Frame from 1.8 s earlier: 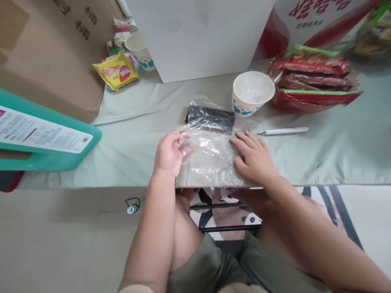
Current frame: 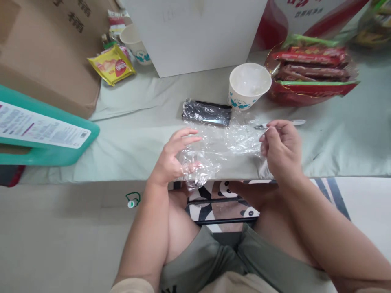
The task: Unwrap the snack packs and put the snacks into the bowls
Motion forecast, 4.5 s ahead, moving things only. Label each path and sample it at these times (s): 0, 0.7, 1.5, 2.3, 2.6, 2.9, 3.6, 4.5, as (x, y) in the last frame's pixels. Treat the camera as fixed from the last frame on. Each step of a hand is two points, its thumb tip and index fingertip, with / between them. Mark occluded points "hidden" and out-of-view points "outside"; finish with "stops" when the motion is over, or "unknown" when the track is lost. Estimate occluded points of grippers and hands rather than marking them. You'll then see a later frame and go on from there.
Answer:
clear plastic wrap: (220, 146) (219, 133) (216, 143) (206, 168) (231, 202) (234, 158) (224, 155) (222, 149)
left hand: (202, 162)/(200, 144) (177, 124)/(178, 140) (180, 138)/(177, 149) (153, 128)/(149, 132) (198, 132)/(215, 143) (218, 163)/(226, 140) (222, 143)/(217, 130) (199, 135)/(205, 137)
right hand: (265, 124)/(269, 128) (261, 127)/(262, 133) (252, 137)/(259, 122) (214, 187)/(213, 193) (228, 158)/(232, 160) (239, 134)/(245, 136) (240, 139)/(245, 138) (234, 140)/(242, 125)

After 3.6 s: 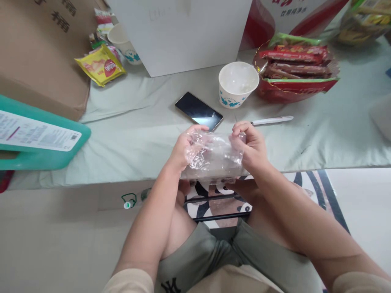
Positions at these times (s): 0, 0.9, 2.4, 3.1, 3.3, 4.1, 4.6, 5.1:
clear plastic wrap: (214, 153) (212, 148) (211, 134) (219, 139) (216, 139) hidden hidden hidden
yellow snack pack: (101, 65) (101, 65) (101, 65) (101, 65) (101, 65) (101, 65) (101, 65) (107, 80)
left hand: (211, 142)/(207, 129) (189, 135)/(195, 136) (194, 137)/(185, 130) (221, 142)/(222, 135) (217, 139)/(214, 135) (178, 126)/(176, 128) (160, 126)/(159, 127) (146, 129)/(151, 129)
right hand: (228, 137)/(233, 136) (223, 138)/(231, 124) (222, 140)/(229, 127) (219, 139)/(229, 143) (216, 143)/(224, 134) (224, 90)/(228, 96) unknown

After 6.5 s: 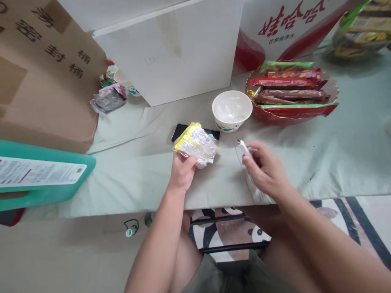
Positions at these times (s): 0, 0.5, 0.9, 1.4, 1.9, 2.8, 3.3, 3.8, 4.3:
yellow snack pack: (195, 144) (180, 144) (214, 160) (218, 167) (216, 173) (215, 159) (214, 160) (212, 162) (208, 159)
clear plastic wrap: (203, 146) (183, 145) (221, 163) (215, 165) (191, 160) (188, 162) (189, 165) (196, 179) (198, 164)
white utility knife: (247, 154) (227, 166) (258, 144) (265, 152) stops
left hand: (198, 153)/(188, 136) (180, 148)/(178, 137) (216, 168)/(198, 150) (208, 166)/(207, 164) (185, 155)/(181, 158) (190, 164)/(187, 159) (183, 185)/(185, 188) (181, 168)/(171, 168) (180, 175)/(172, 181)
right hand: (242, 155)/(238, 150) (223, 164)/(229, 174) (257, 144)/(256, 139) (237, 155)/(232, 149) (222, 166)/(216, 166) (234, 160)/(229, 154) (241, 178)/(244, 185) (214, 174)/(211, 152) (213, 172)/(201, 147)

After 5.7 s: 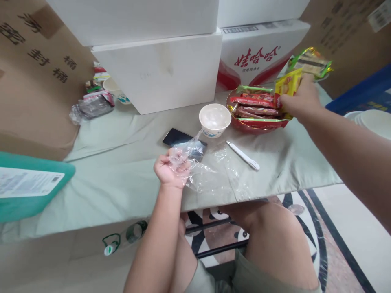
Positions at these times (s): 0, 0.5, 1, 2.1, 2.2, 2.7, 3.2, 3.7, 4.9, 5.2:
yellow snack pack: (288, 85) (283, 92) (285, 103) stops
clear plastic wrap: (205, 169) (206, 169) (206, 172) (186, 174) (189, 169) (182, 178) (181, 176) (186, 181) (200, 185) (202, 183)
right hand: (276, 102)/(292, 84) (275, 98)/(288, 80) (299, 86)/(298, 66) (206, 204)/(197, 184) (203, 210)/(192, 194) (214, 199)/(212, 202) (227, 242)/(207, 199) (225, 200)/(223, 204) (236, 170)/(238, 167) (242, 167)/(248, 157)

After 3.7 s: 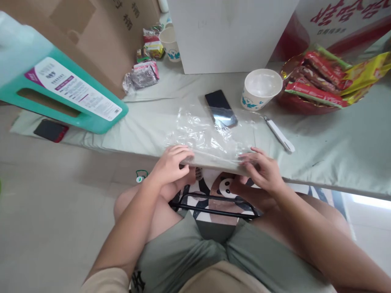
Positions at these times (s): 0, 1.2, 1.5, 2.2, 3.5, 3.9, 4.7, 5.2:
clear plastic wrap: (213, 137) (222, 141) (224, 137) (225, 147) (222, 154) (223, 149) (227, 156) (222, 168)
left hand: (185, 163)/(194, 156) (191, 130)/(191, 132) (191, 131)/(191, 128) (206, 154)/(205, 147) (208, 154)/(204, 162) (207, 149)/(205, 143) (209, 153)/(210, 154) (206, 148)/(206, 146)
right hand: (245, 164)/(242, 165) (265, 142)/(268, 141) (274, 139)/(284, 131) (237, 170)/(233, 158) (244, 157)/(243, 147) (226, 177)/(222, 165) (242, 162)/(242, 152) (232, 173)/(226, 169)

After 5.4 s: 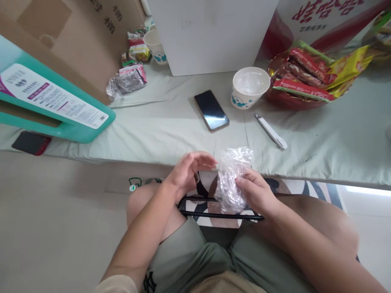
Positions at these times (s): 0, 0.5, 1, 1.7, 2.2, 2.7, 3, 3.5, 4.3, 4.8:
clear plastic wrap: (233, 177) (219, 178) (227, 183) (256, 90) (250, 89) (246, 89) stops
dark snack pack in clear wrap: (128, 82) (128, 82) (128, 82) (128, 82) (128, 82) (128, 82) (128, 82) (135, 97) (225, 122) (214, 127)
left hand: (198, 155)/(212, 165) (223, 175)/(221, 169) (219, 166)/(219, 177) (193, 129)/(195, 127) (176, 124)/(179, 121) (168, 126)/(171, 124) (144, 112)/(152, 118) (154, 118)/(152, 120) (219, 132)/(227, 131) (217, 131)/(206, 140)
right hand: (231, 177)/(229, 180) (223, 177)/(223, 176) (233, 169)/(234, 178) (255, 102)/(261, 102) unknown

